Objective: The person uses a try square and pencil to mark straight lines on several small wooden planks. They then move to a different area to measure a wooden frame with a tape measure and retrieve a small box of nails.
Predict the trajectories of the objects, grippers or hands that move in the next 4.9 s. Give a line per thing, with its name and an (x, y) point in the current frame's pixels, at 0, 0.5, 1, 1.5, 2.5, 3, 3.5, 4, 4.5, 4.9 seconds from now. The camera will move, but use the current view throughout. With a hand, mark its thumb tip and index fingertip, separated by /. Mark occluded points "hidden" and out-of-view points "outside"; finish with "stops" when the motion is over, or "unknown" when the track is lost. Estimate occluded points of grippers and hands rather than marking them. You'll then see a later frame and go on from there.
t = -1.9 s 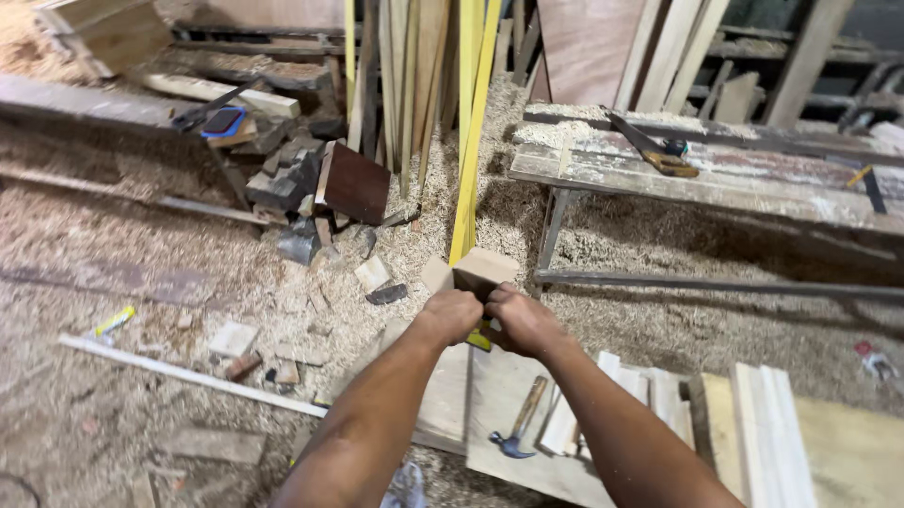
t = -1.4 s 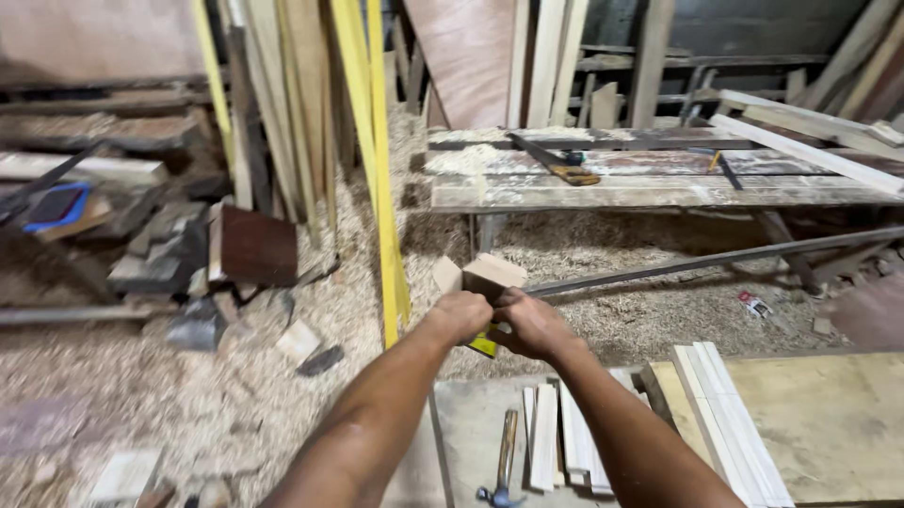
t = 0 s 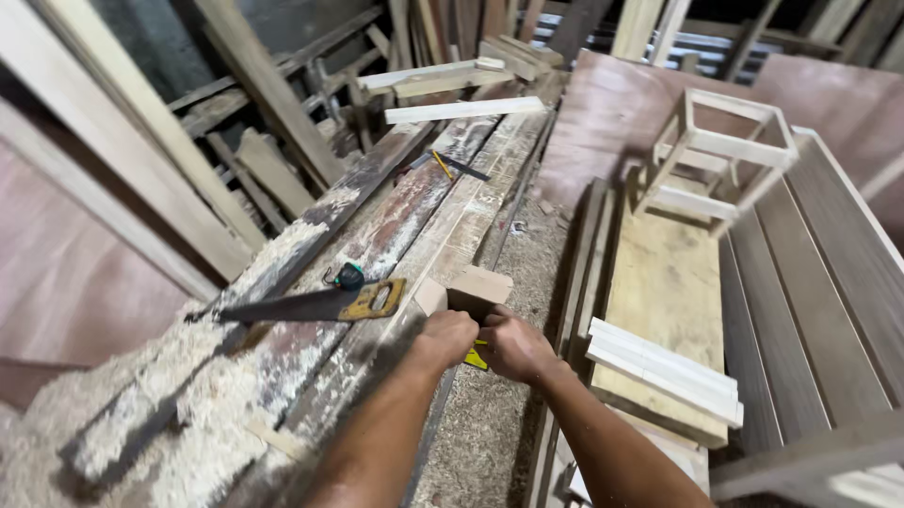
small yellow and black cardboard nail box: (472, 310) (538, 261) (624, 218) (695, 216) (778, 344) (742, 245) (702, 195) (694, 212) (688, 221) (690, 208)
left hand: (459, 341)/(461, 342) (503, 306)/(508, 306) (599, 263)/(597, 266) (662, 265)/(660, 269) (700, 406)/(703, 419) (677, 308)/(684, 315) (653, 272)/(656, 278) (662, 276)/(658, 282) (654, 291)/(650, 293) (649, 273)/(649, 275)
right hand: (480, 349)/(480, 343) (533, 311)/(534, 305) (601, 270)/(602, 270) (669, 278)/(666, 279) (707, 413)/(712, 413) (692, 321)/(694, 313) (673, 258)/(673, 257) (676, 279)/(674, 275) (668, 281)/(669, 274) (673, 258)/(671, 252)

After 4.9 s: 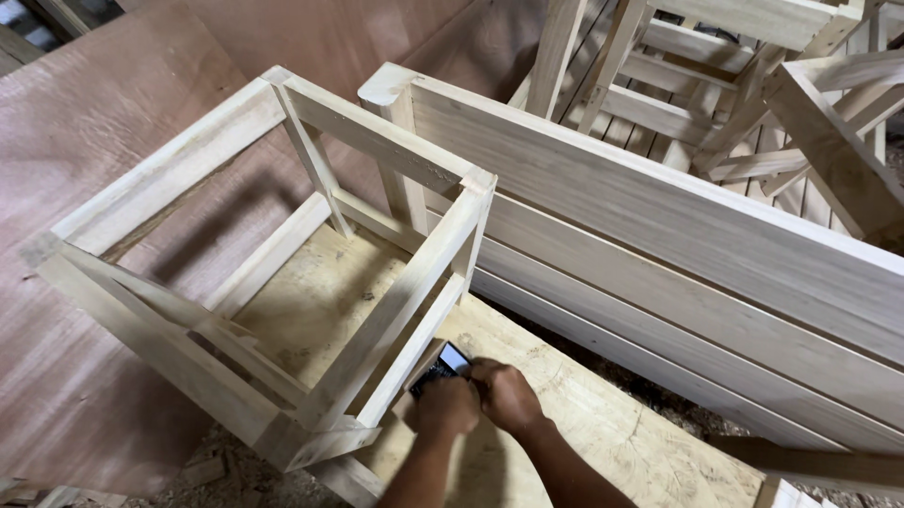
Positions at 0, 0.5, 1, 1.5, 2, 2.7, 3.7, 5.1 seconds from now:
small bunch of nails: hidden (485, 368) (484, 380) (482, 386) (450, 377) (448, 370) (680, 503) outside
left hand: (466, 408)/(461, 399) (450, 386)/(451, 385) (441, 390)/(442, 386) (442, 383)/(443, 384) (441, 377)/(444, 376) (438, 370)/(439, 373) (669, 461)/(683, 466) outside
right hand: (475, 382)/(458, 376) (483, 368)/(471, 350) (483, 379)/(473, 365) (478, 384)/(471, 373) (463, 372)/(456, 369) (453, 366)/(446, 378) outside/(685, 506) outside

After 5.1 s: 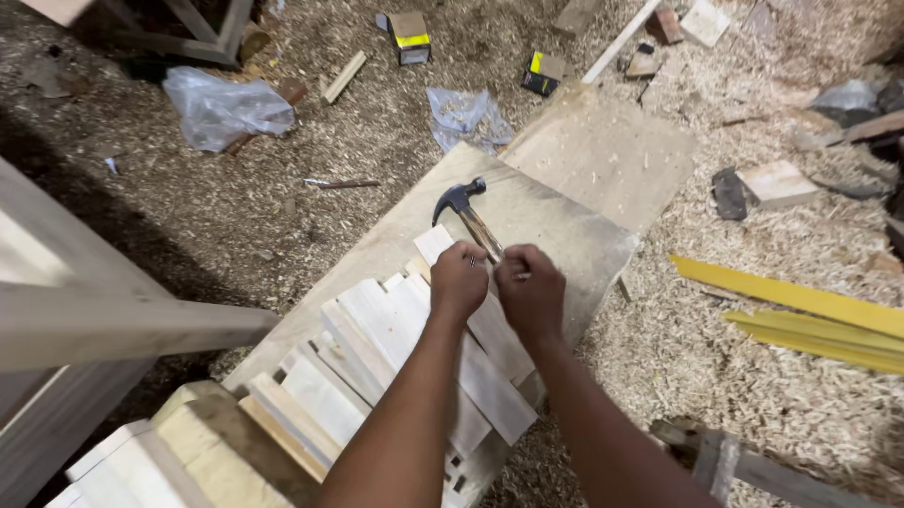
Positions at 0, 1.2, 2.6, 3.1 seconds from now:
claw hammer with wooden handle: (473, 222) (495, 229) outside outside
small bunch of nails: (476, 260) (477, 221) hidden hidden
left hand: (475, 262)/(481, 253) (479, 233)/(487, 213) outside outside
right hand: (505, 260)/(507, 254) (499, 266)/(513, 265) outside outside

